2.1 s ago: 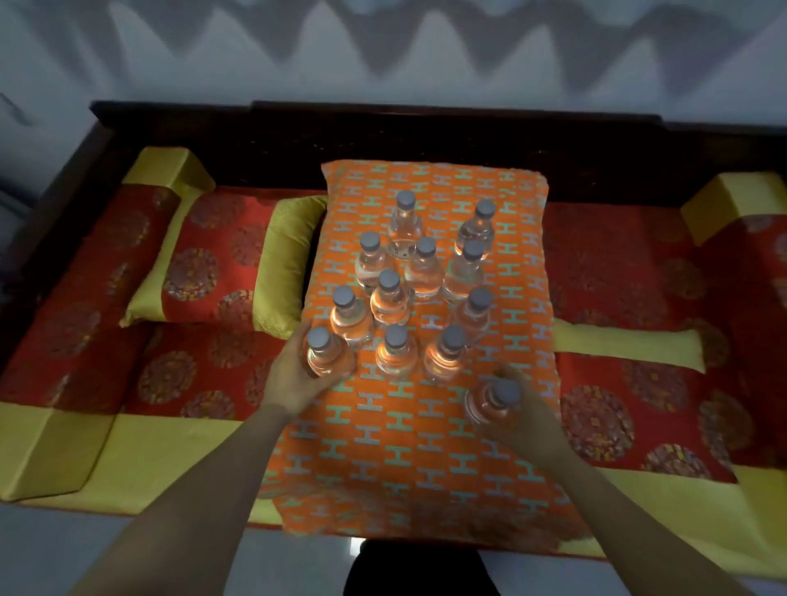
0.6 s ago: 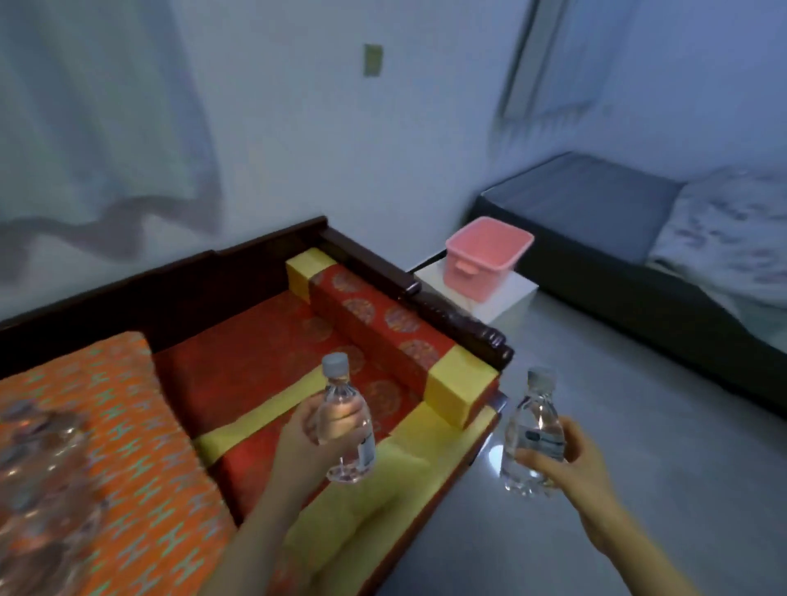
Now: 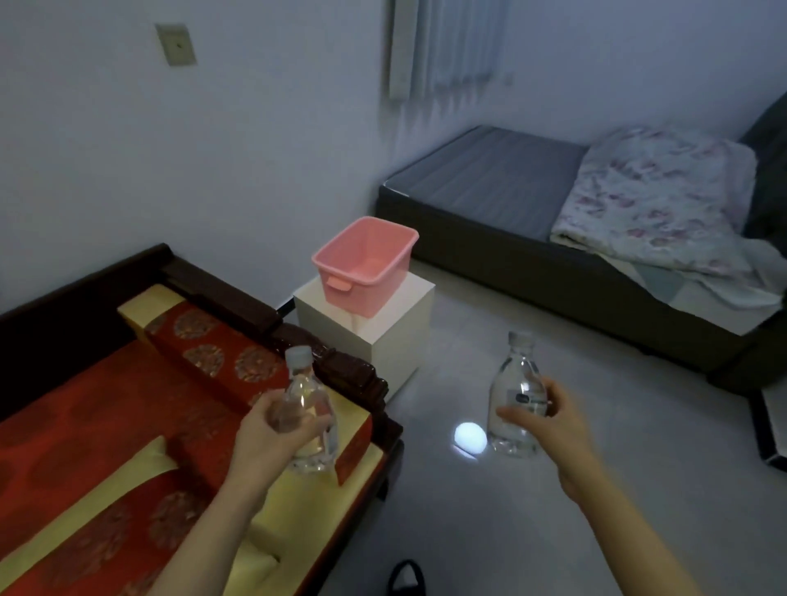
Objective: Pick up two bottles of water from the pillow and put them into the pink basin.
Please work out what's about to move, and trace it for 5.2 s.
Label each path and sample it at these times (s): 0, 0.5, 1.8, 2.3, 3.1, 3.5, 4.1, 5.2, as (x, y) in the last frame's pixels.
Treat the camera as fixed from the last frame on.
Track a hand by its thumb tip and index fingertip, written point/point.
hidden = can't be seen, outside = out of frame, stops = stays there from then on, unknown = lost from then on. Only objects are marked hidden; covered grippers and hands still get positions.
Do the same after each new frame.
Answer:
clear water bottle with grey cap: (307, 412) (396, 275) (362, 242) (357, 260) (361, 257) (362, 253) (364, 243) hidden
clear water bottle with grey cap: (516, 397) (516, 273) (383, 231) (371, 252) (374, 250) (374, 250) (374, 250) hidden
left hand: (330, 425)/(305, 397) (413, 281)/(390, 268) (378, 241)/(359, 240) (367, 262)/(351, 256) (370, 259)/(353, 253) (370, 258)/(356, 246) (367, 248)/(350, 243) (280, 331)/(224, 335)
right hand: (498, 416)/(519, 386) (504, 280)/(518, 262) (379, 233)/(382, 226) (370, 254)/(368, 244) (385, 260)/(384, 256) (386, 259)/(380, 251) (395, 233)/(391, 229) (275, 213)/(237, 188)

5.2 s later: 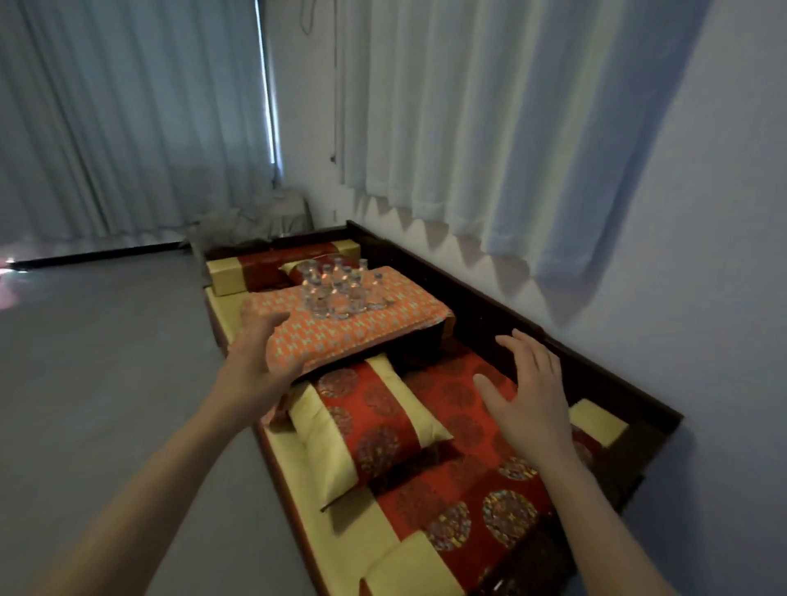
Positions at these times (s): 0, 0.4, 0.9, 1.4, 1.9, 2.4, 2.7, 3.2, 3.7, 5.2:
clear water bottle with grey cap: hidden (306, 291) (306, 291) (306, 291) (306, 291) (306, 291) (306, 293) (302, 278) (306, 275) (479, 553)
clear water bottle with grey cap: hidden (316, 302) (316, 302) (316, 302) (316, 302) (316, 302) (315, 302) (309, 292) (292, 302) outside
left hand: (303, 359)/(290, 316) (220, 297)/(217, 290) (199, 280)/(192, 266) (216, 263)/(217, 256) (277, 280)/(286, 270) (295, 290)/(311, 282) (297, 296)/(314, 289) (294, 281)/(305, 276) (292, 278)/(310, 276) (438, 571)/(488, 550)
right hand: (477, 375)/(494, 336) (351, 322)/(363, 300) (296, 290)/(300, 275) (283, 285)/(292, 276) (297, 289)/(319, 284) (302, 296)/(323, 293) (302, 298)/(321, 298) (298, 285)/(313, 291) (283, 300)/(299, 298) outside

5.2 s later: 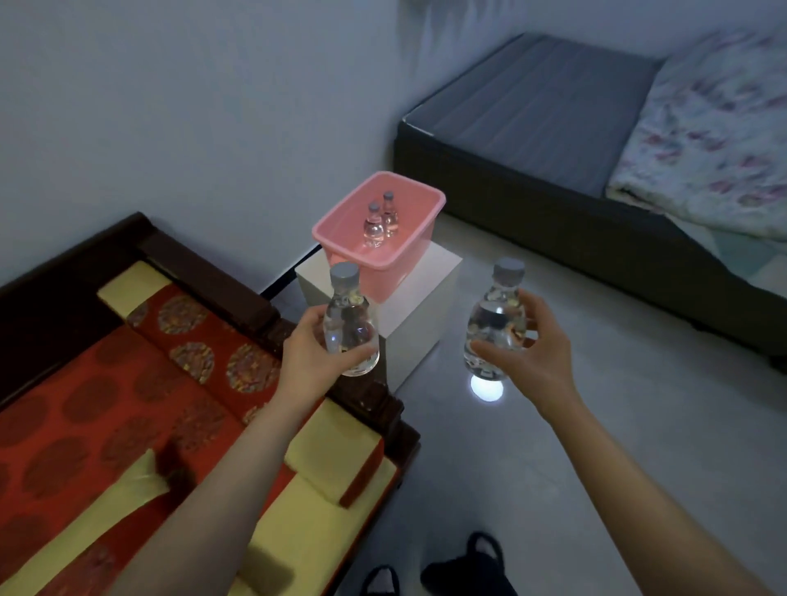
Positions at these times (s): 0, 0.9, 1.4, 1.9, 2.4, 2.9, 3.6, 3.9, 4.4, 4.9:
clear water bottle with grey cap: (349, 321) (391, 200) (364, 192) (364, 232) (363, 240) (361, 239) (361, 227) (363, 228) (363, 228) hidden
clear water bottle with grey cap: (496, 322) (464, 164) (421, 159) (396, 214) (404, 228) (401, 227) (402, 217) (405, 218) (405, 218) hidden
left hand: (373, 351)/(342, 317) (417, 207)/(386, 197) (385, 196)/(358, 187) (382, 230)/(356, 230) (376, 235)/(356, 232) (372, 237)/(354, 230) (367, 222)/(362, 218) (369, 221)/(358, 216) (329, 157)/(307, 149) (272, 216)/(212, 200)
right hand: (473, 349)/(507, 296) (461, 184)/(462, 142) (416, 169)/(418, 142) (390, 217)/(391, 203) (389, 232)/(404, 216) (397, 222)/(399, 214) (403, 208)/(400, 201) (398, 183)/(397, 179) (368, 138)/(358, 137) (301, 156)/(273, 154)

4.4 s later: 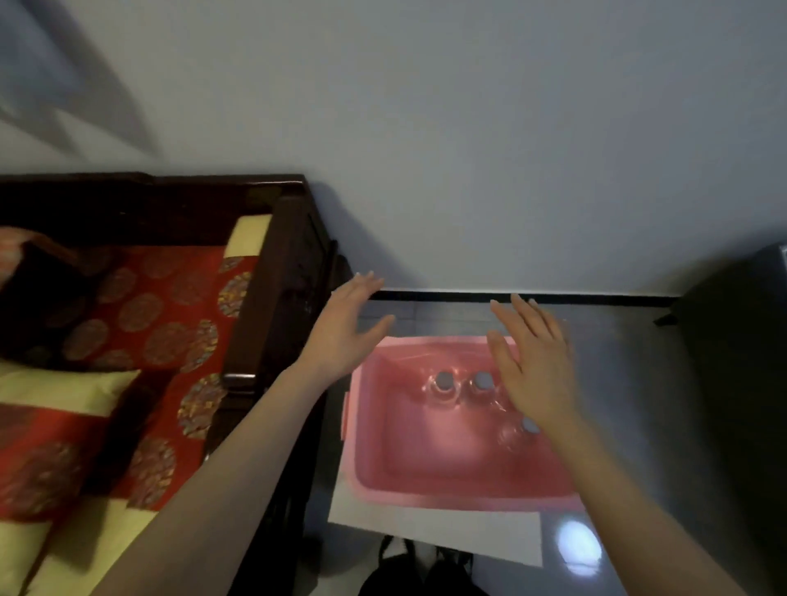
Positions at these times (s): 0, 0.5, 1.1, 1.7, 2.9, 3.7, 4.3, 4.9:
left hand: (390, 317)/(380, 278) outside unknown
right hand: (495, 333)/(497, 308) (121, 391)/(134, 335) outside outside outside outside outside outside

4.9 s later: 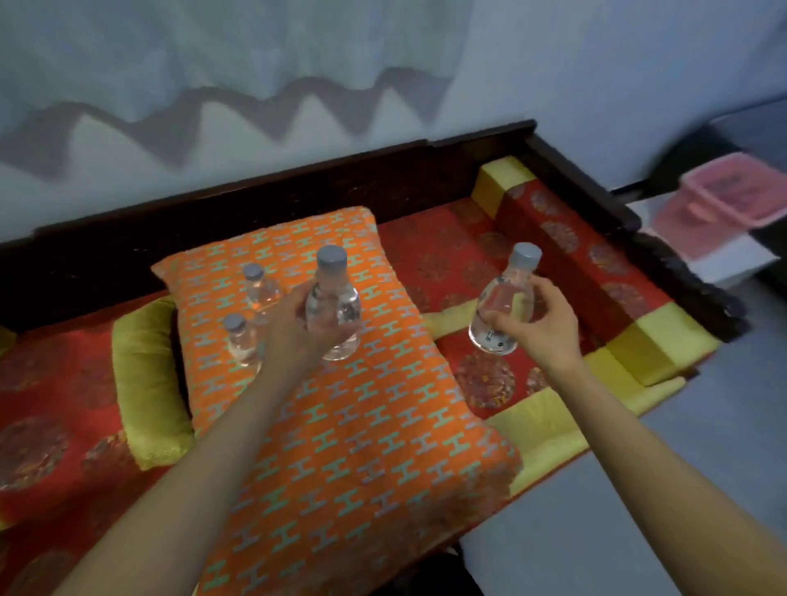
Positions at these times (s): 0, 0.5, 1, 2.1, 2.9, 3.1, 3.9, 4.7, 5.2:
clear water bottle with grey cap: (332, 305) (634, 256) outside outside (767, 165) (749, 176) (682, 214) (688, 204) (685, 208)
clear water bottle with grey cap: (505, 301) outside outside outside outside outside (722, 211) (730, 204) (732, 207)
left hand: (359, 324)/(331, 287) (672, 286)/(636, 239) outside outside outside/(782, 150) (776, 176)/(766, 158) (705, 207)/(687, 199) (707, 193)/(703, 190) (720, 188)/(701, 186)
right hand: (483, 312)/(509, 281) outside outside outside outside outside (732, 212)/(734, 197) (748, 196)/(744, 193) (754, 175)/(751, 173)

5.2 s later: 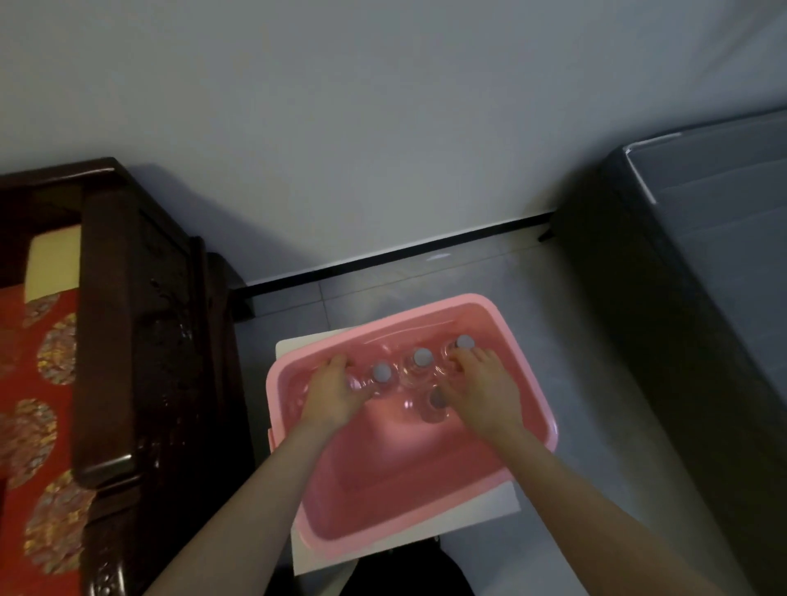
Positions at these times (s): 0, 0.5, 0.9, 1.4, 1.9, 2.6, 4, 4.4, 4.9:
left hand: (374, 386)/(355, 366) (203, 337)/(139, 275) unknown
right hand: (441, 378)/(448, 364) (411, 262)/(412, 217) outside unknown

